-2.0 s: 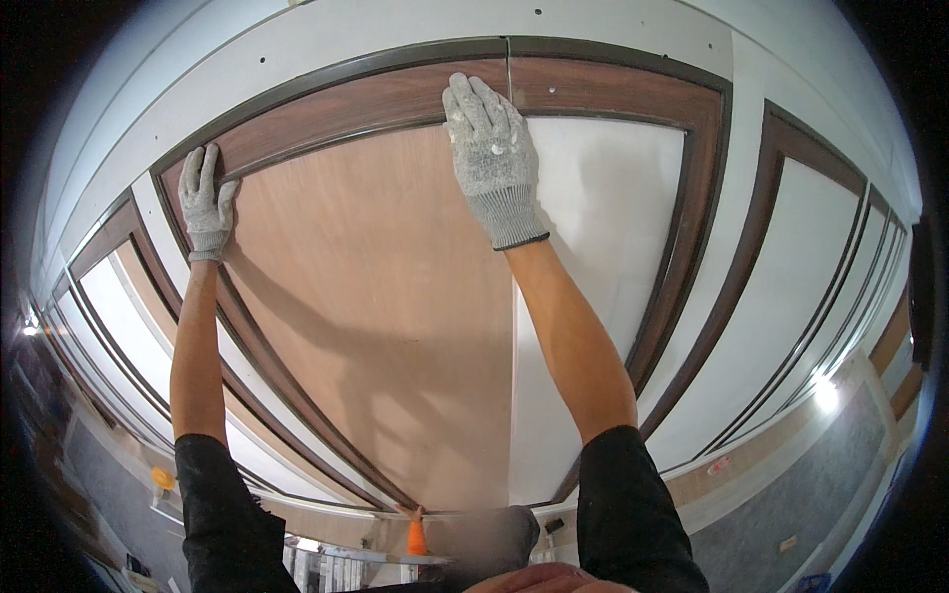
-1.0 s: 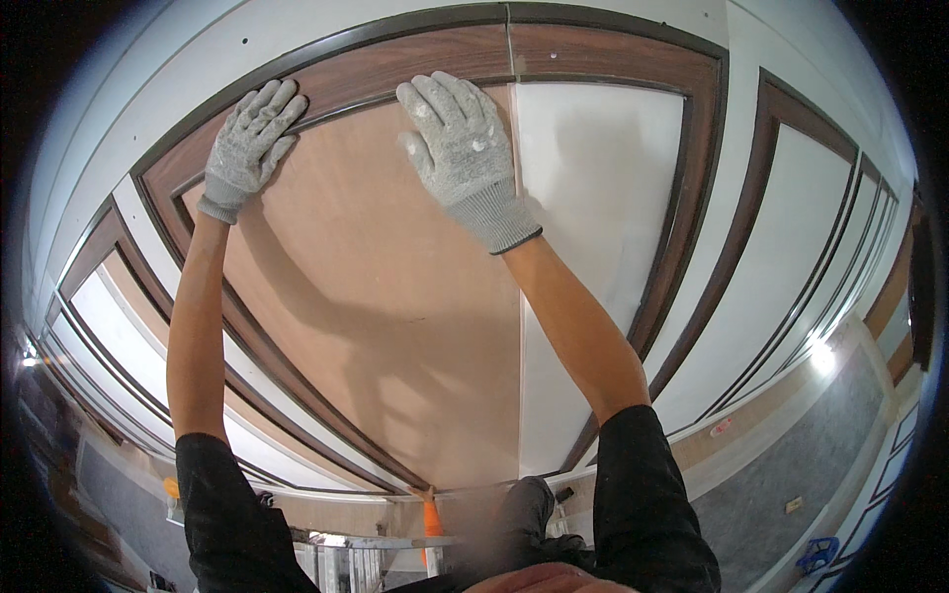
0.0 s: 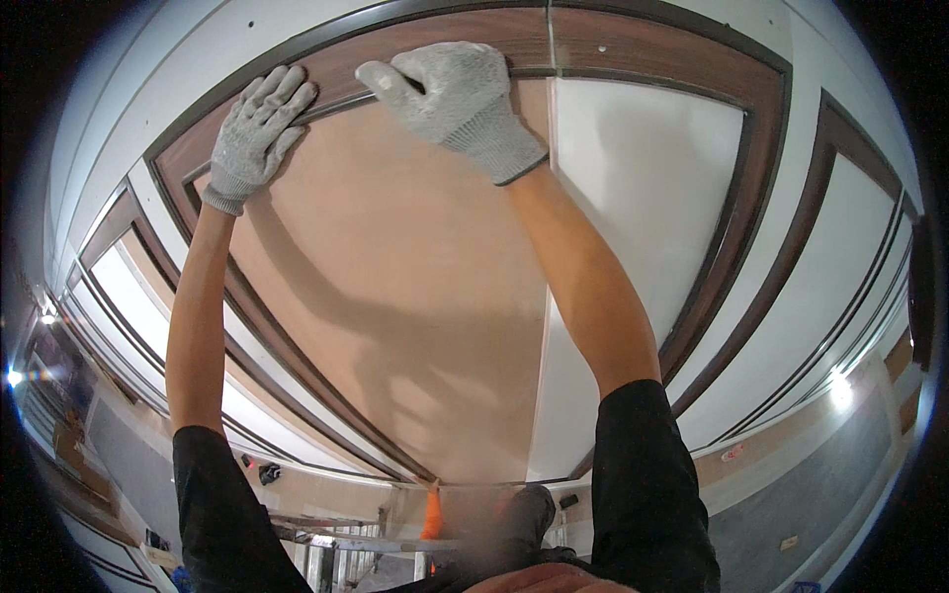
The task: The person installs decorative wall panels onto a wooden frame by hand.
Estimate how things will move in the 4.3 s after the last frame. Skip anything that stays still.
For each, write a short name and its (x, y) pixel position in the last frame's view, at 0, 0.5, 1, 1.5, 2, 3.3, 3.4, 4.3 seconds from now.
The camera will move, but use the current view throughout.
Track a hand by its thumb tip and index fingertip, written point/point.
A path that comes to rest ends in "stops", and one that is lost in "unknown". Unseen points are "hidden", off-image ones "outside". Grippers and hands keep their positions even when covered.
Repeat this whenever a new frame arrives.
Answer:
tan wall panel with dark wood border: (393, 249) (378, 262) (369, 269) (359, 269) (357, 295) (349, 287) (355, 293) (364, 243)
left hand: (296, 122)/(307, 80) (304, 120)/(315, 78) (307, 121)/(313, 79) (305, 122)/(311, 77) (312, 114)/(325, 67) (326, 106)/(335, 59) (323, 108)/(332, 63) (307, 111)/(316, 68)
right hand: (365, 79)/(418, 96) (371, 140)/(431, 146) outside/(480, 61) outside/(470, 59) (397, 34)/(444, 70) (308, 80)/(326, 72) (320, 100)/(334, 93) (406, 218)/(422, 211)

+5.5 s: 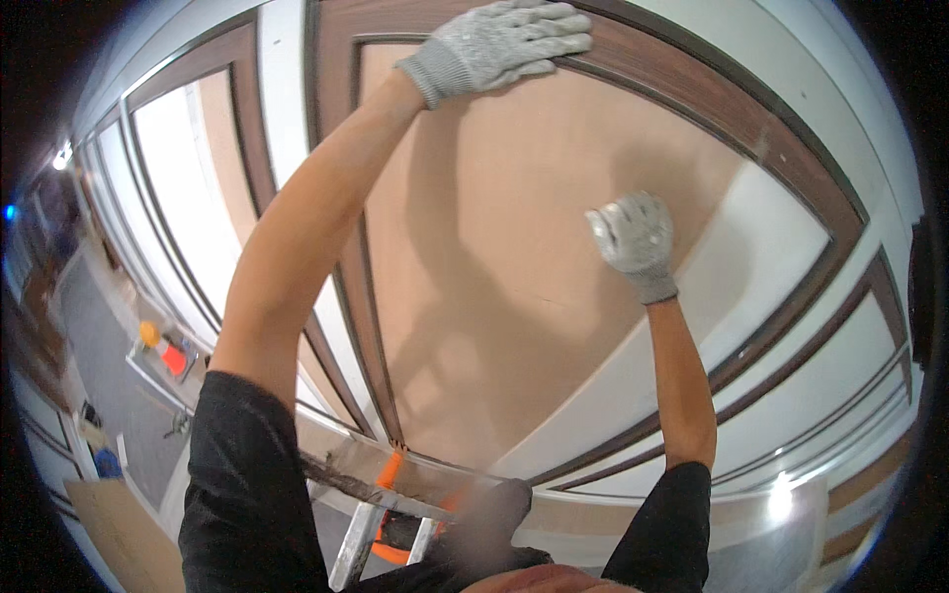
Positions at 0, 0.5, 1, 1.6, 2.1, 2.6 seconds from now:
tan wall panel with dark wood border: (512, 237) (494, 252) (493, 256) (515, 218) (564, 237) (595, 254)
left hand: (555, 63)/(582, 29) (537, 61)/(572, 36) (536, 61)/(569, 35) (486, 50)/(517, 20) (466, 54)/(506, 23) (469, 55)/(514, 22)
right hand: (595, 212)/(609, 221) (596, 209)/(609, 217) (678, 120)/(685, 106) (732, 157)/(750, 142) (735, 167)/(767, 158) (756, 189)/(786, 186)

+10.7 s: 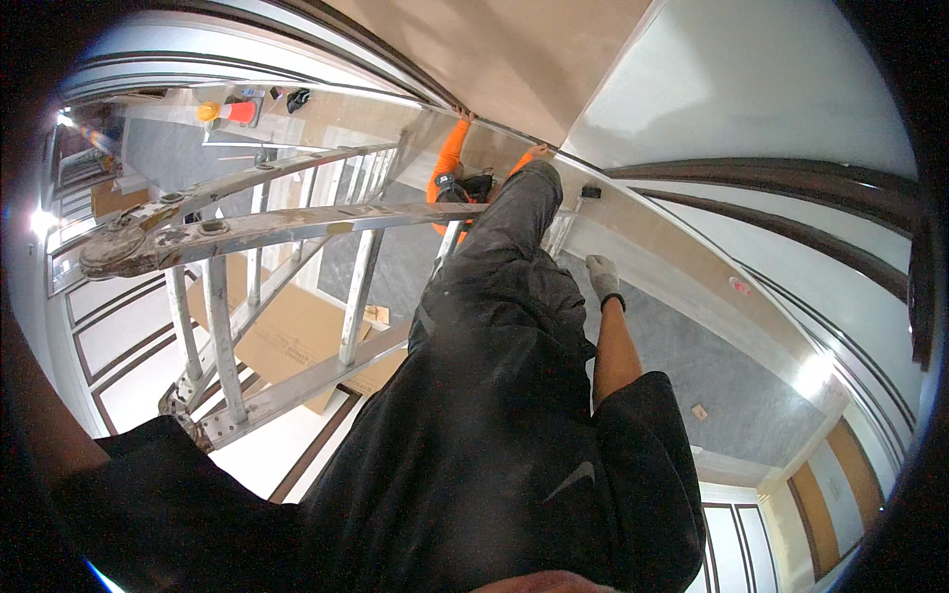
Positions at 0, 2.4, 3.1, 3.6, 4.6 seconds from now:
right hand: (586, 256)/(588, 259) (581, 247)/(584, 250) (588, 232)/(592, 228) (598, 143)/(599, 135) (597, 264)/(599, 260)

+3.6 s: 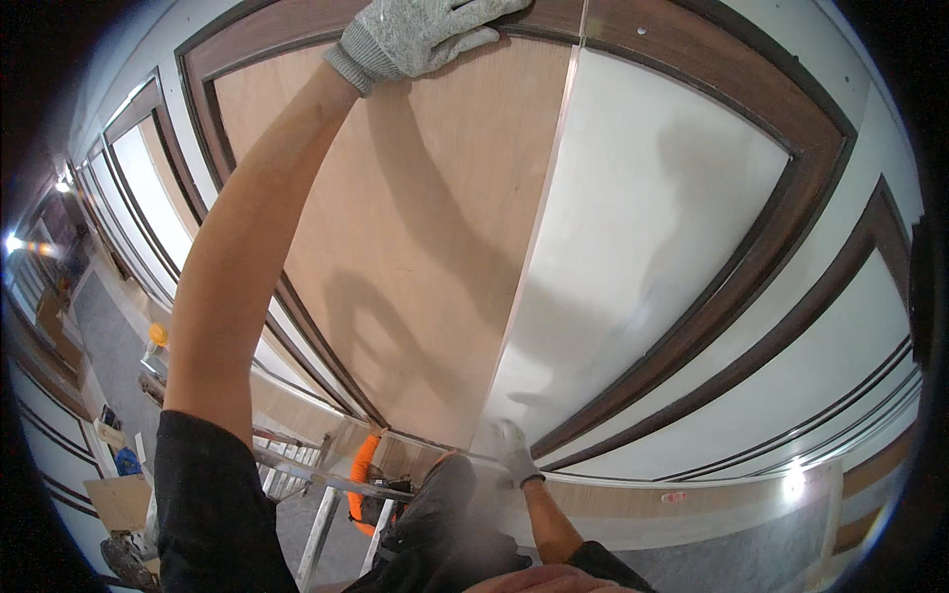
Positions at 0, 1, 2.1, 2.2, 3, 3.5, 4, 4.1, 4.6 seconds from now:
tan wall panel with dark wood border: (408, 200) (408, 207) (410, 210) (411, 212) (427, 203) (440, 201) (440, 200) (443, 202) (404, 209)
right hand: (491, 428)/(491, 423) (516, 526)/(517, 524) (545, 43)/outside (551, 38)/outside (577, 41)/outside (590, 43)/outside (574, 31)/outside (563, 41)/outside (516, 176)/(526, 151)

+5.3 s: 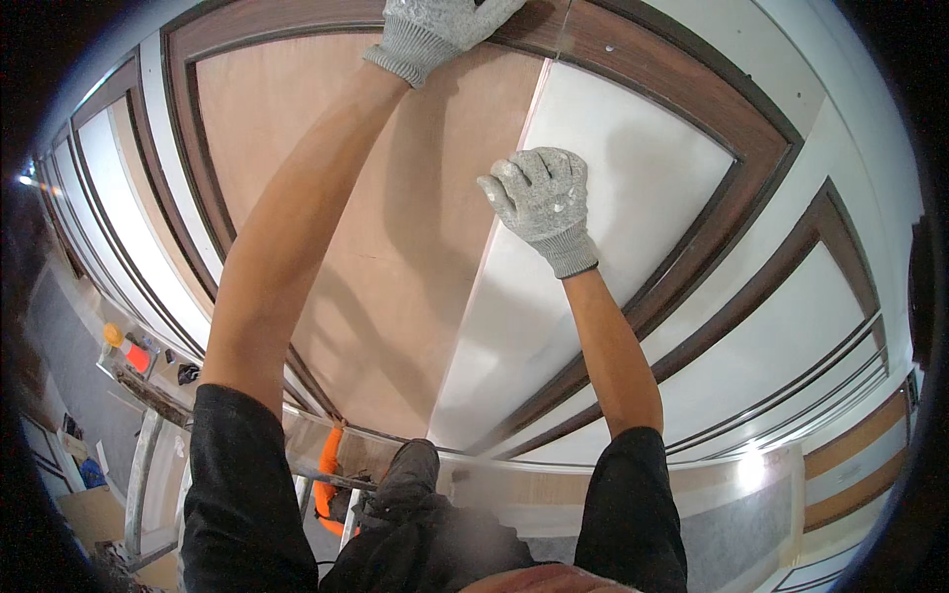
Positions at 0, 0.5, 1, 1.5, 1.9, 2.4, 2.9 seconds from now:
left hand: outside (365, 160)/(328, 117) (365, 472)/(351, 455) (341, 530)/(321, 524) (364, 541)/(341, 536) (359, 515)/(345, 520) (355, 530)/(344, 537)
right hand: (492, 181)/(503, 177) (489, 181)/(502, 178) (431, 239)/(438, 223) (279, 475)/(267, 438) (275, 475)/(266, 446) (275, 451)/(275, 426) (260, 449)/(259, 430)

